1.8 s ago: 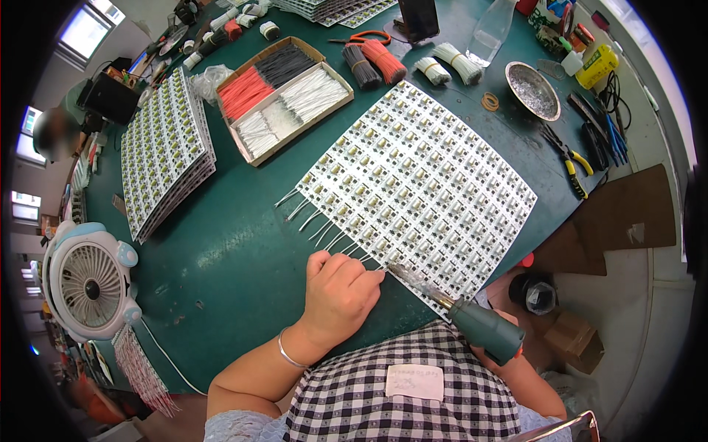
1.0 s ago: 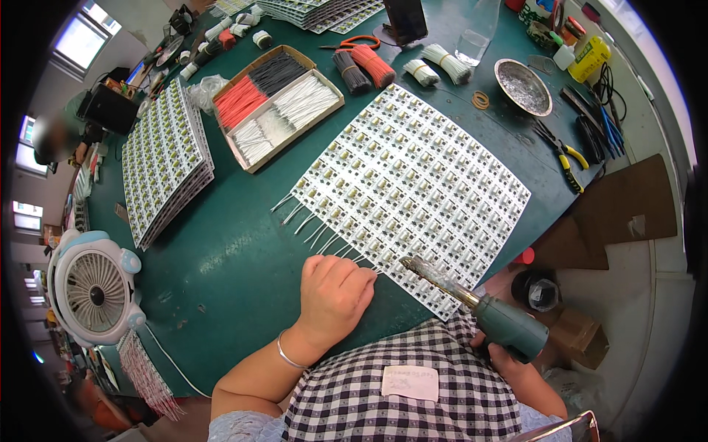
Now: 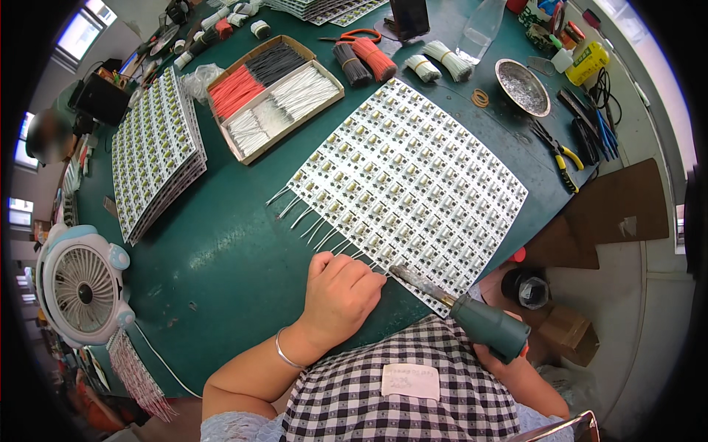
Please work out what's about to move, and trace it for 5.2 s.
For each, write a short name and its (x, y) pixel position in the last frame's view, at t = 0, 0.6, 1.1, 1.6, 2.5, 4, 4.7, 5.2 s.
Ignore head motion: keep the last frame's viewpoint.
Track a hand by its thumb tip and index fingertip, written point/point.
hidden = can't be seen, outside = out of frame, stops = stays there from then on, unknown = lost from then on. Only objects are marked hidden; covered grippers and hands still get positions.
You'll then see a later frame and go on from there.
green soldering gun: (471, 316) (500, 308) (476, 313) (474, 313) (518, 207) (517, 207) (451, 293) (463, 285)
small bunch of short white wires: hidden hidden hidden hidden hidden (264, 220) (424, 327) (423, 319)
right hand: (469, 346)/(474, 323) (489, 338)/(489, 308) (471, 340)/(474, 321) (471, 339)/(473, 317) (523, 234)/(503, 218) (522, 230)/(502, 210) (463, 336)/(434, 291) (470, 328)/(446, 290)

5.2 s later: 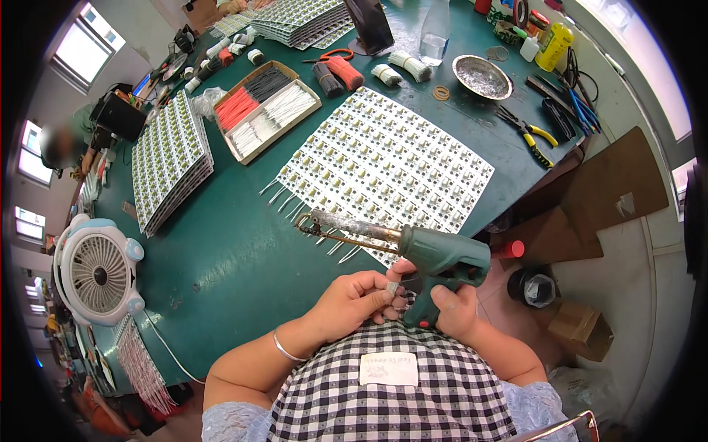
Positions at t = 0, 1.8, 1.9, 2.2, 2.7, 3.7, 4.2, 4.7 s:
green soldering gun: (423, 248) (465, 304) (464, 304) (456, 307) (481, 304) (461, 303) (461, 305) (512, 296)
small bunch of short white wires: (396, 291) (374, 263) (374, 263) (374, 263) (374, 263) (377, 265) (377, 264) (380, 271)
left hand: (391, 292)/(398, 294) (359, 268)/(367, 266) (359, 268)/(367, 266) (360, 268)/(368, 267) (361, 267)/(367, 268) (360, 272)/(371, 268) stops
right hand: (434, 289)/(409, 255) (458, 333)/(457, 317) (458, 332)/(457, 317) (454, 334)/(456, 314) (462, 337)/(465, 320) (458, 324)/(457, 308) (459, 327)/(455, 313) (498, 333)/(497, 296)

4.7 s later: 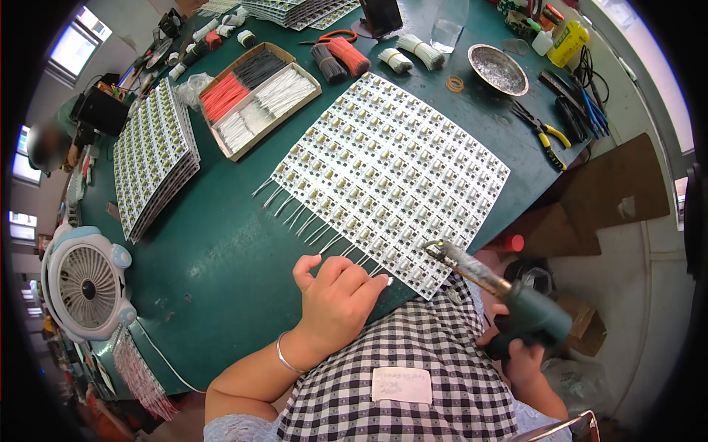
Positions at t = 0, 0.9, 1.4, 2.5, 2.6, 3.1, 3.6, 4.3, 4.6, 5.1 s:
green soldering gun: (523, 305) (472, 324) (495, 322) (487, 324) (497, 320) (497, 326) (483, 326) (495, 329) (487, 329) (481, 331)
small bunch of short white wires: (389, 281) (393, 278) (390, 278) (394, 278) (391, 278) (401, 289) stops
left hand: (371, 284)/(381, 282) (376, 286)/(387, 282) (378, 285)/(384, 283) (381, 286)/(390, 284) (376, 286)/(385, 284) (383, 292)/(393, 290) (386, 295)/(398, 291) stops
right hand: (509, 343)/(507, 304) (469, 350)/(473, 329) (482, 345)/(481, 329) (474, 344)/(478, 323) (477, 346)/(477, 329) (486, 352)/(486, 336) (481, 352)/(487, 329) (483, 350)/(484, 336) (481, 348)/(482, 333) (476, 352)/(478, 332)

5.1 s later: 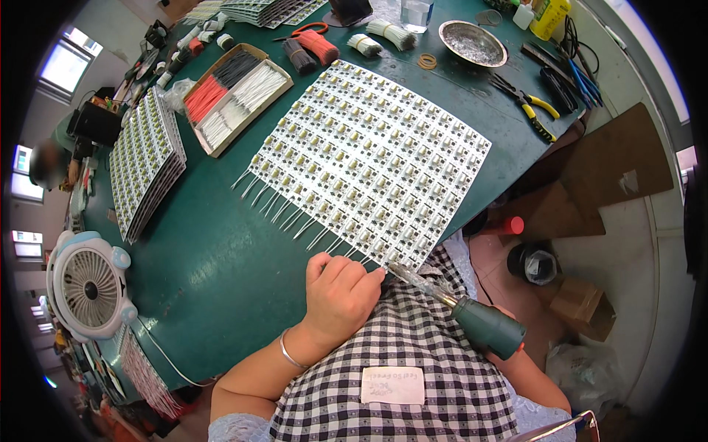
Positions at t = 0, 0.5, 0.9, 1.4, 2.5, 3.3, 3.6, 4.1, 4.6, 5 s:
green soldering gun: (471, 317) (504, 316) (487, 322) (480, 322) (486, 324) (509, 193) (459, 130) (367, 119) (347, 150) (342, 150)
small bunch of short white wires: (384, 271) (387, 277) (395, 279) (395, 279) (395, 281) (262, 226) (257, 168) (265, 157) stops
left hand: (371, 281)/(379, 276) (374, 284)/(383, 277) (379, 289)/(388, 284) (381, 288)/(390, 285) (386, 287)/(390, 287) (256, 232)/(252, 227) (253, 177)/(250, 173) (262, 166)/(259, 159) (266, 167)/(264, 161) (265, 167)/(264, 161)
right hand: (467, 340)/(468, 318) (488, 340)/(486, 320) (481, 349)/(483, 326) (477, 353)/(479, 327) (480, 350)/(484, 320) (502, 235)/(498, 204) (472, 167)/(462, 125) (382, 154)/(370, 125) (362, 185)/(355, 165) (357, 185)/(350, 164)

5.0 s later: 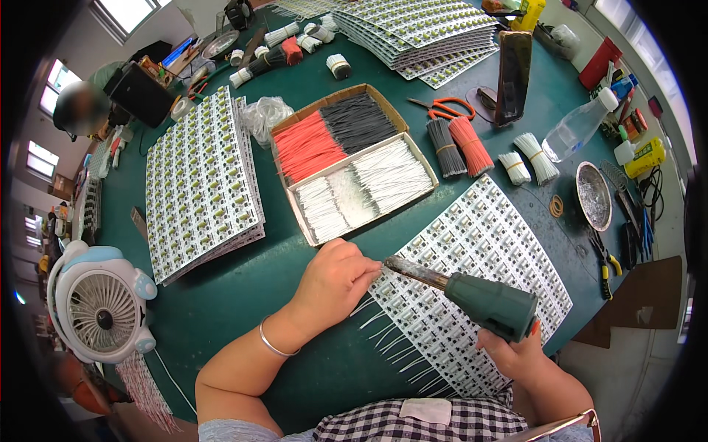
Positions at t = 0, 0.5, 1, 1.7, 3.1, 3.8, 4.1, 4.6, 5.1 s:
green soldering gun: (469, 294) (504, 291) (465, 303) (631, 274) (521, 309) (471, 315) stops
right hand: (476, 338)/(475, 314) (501, 335)/(499, 298) (471, 345)/(470, 324) (615, 307)/(618, 283) (513, 355)/(516, 309) (468, 359)/(469, 346) stops

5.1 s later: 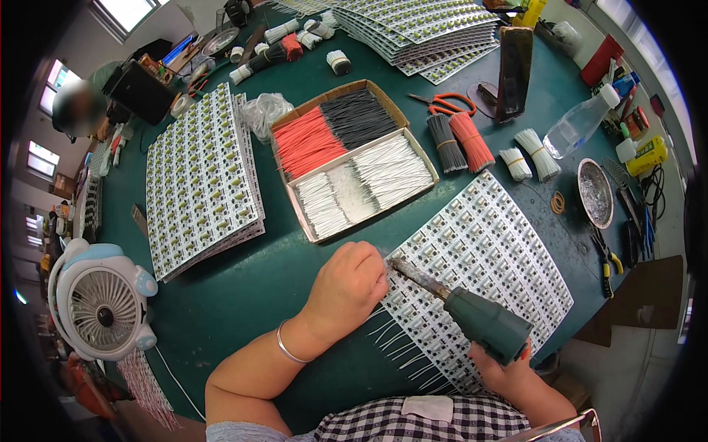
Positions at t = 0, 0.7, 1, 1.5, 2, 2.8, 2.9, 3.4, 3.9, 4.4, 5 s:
green soldering gun: (468, 311) (487, 302) (510, 297) (534, 295) (530, 290) (520, 292) (523, 292) (458, 297) (552, 287) (507, 325) (478, 324)
small bunch of short white wires: hidden hidden hidden hidden hidden hidden (319, 293) (434, 340) (383, 301) (382, 274) (390, 276)
left hand: (378, 274)/(376, 274) (378, 275)/(376, 275) (377, 275)/(376, 273) (314, 191)/(311, 182) (315, 188)/(312, 185) (318, 278)/(322, 264) (323, 292)/(330, 284) (426, 340)/(437, 334) (368, 301)/(382, 292) (366, 284)/(378, 278) (375, 284)/(385, 280)
right hand: (466, 357)/(467, 342) (486, 346)/(485, 311) (505, 341)/(508, 303) (522, 337)/(533, 302) (521, 332)/(530, 296) (513, 336)/(521, 299) (514, 337)/(523, 300) (469, 352)/(449, 307) (549, 336)/(541, 287) (495, 370)/(495, 327) (470, 371)/(471, 357)

